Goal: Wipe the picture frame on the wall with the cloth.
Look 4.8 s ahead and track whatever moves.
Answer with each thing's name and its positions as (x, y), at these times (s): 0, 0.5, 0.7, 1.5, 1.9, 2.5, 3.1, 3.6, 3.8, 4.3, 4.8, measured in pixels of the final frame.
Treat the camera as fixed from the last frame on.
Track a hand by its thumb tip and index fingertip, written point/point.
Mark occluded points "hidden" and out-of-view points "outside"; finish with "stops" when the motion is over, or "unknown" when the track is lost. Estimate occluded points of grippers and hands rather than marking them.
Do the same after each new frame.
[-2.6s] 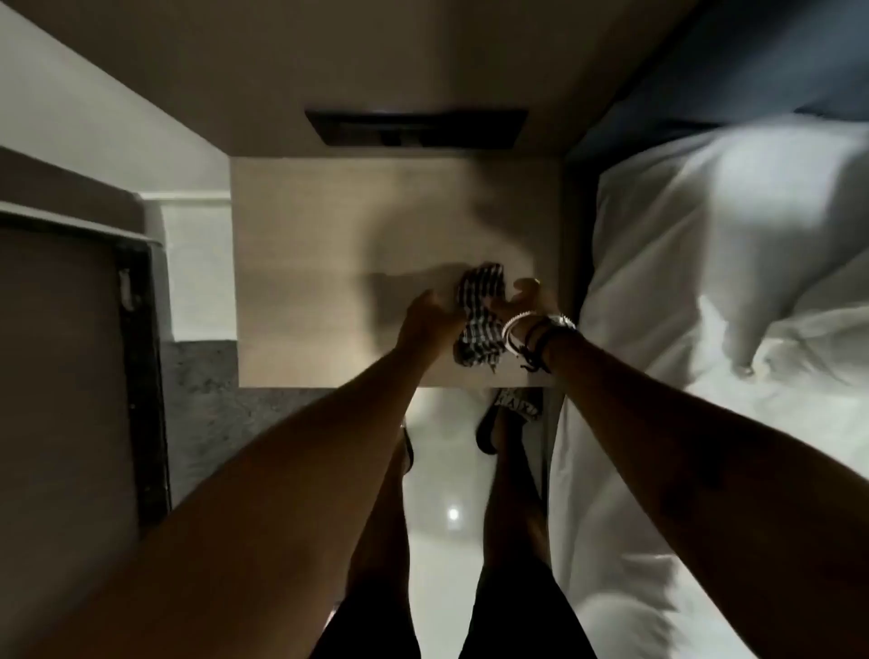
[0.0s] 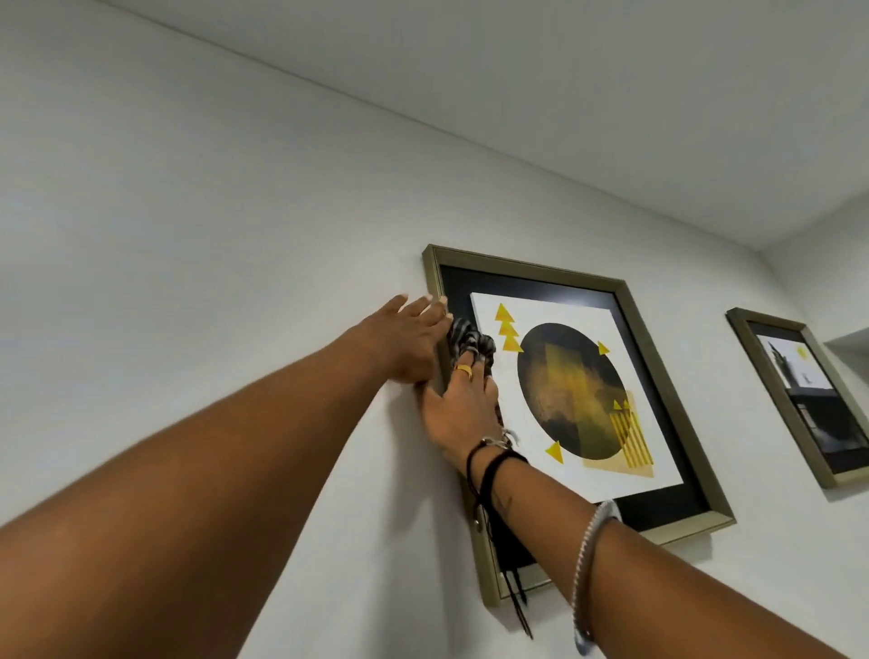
black and white checkered cloth: (471, 344) (478, 384) (485, 420) (499, 478) (541, 534) (519, 534) (483, 396) (496, 496) (497, 484) (507, 534) (664, 495)
left hand: (430, 354)/(453, 306) (423, 356)/(454, 307) (442, 349)/(454, 305) (473, 420)/(453, 306) (475, 421)/(453, 306) (472, 420)/(454, 305) (478, 352)/(455, 307) (475, 419)/(456, 309) (478, 423)/(460, 322) (488, 447)/(463, 349) (489, 447)/(463, 350)
right hand: (420, 373)/(468, 343) (420, 440)/(478, 387) (429, 480)/(484, 422) (460, 576)/(498, 484) (554, 615)/(556, 538) (489, 602)/(513, 527) (450, 424)/(477, 388) (477, 598)/(501, 505) (473, 576)/(494, 492) (514, 618)/(515, 550) (643, 499)/(645, 509)

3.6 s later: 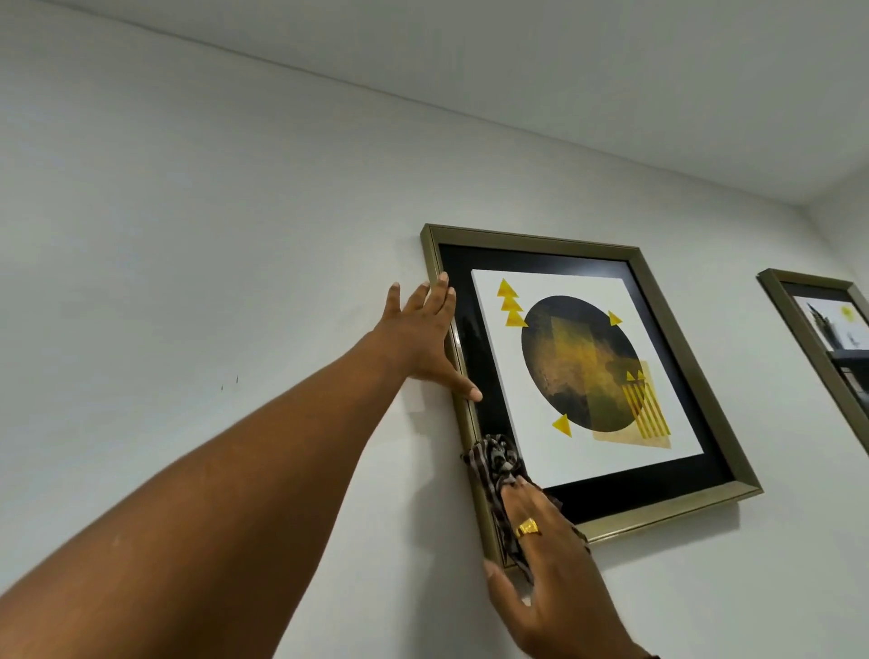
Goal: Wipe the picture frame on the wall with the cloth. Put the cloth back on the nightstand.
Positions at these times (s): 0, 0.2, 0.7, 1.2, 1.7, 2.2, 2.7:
black and white checkered cloth: (497, 467) (497, 456) (512, 506) (681, 464) (517, 499) outside hidden
left hand: (476, 393)/(454, 285) (480, 397)/(459, 298) (491, 421)/(462, 325) (492, 421)/(463, 326) (501, 420)/(461, 338) outside unknown
right hand: (479, 566)/(502, 476) (474, 546)/(496, 465) (520, 587)/(521, 521) (657, 468)/(663, 479) (505, 573)/(521, 514) outside unknown

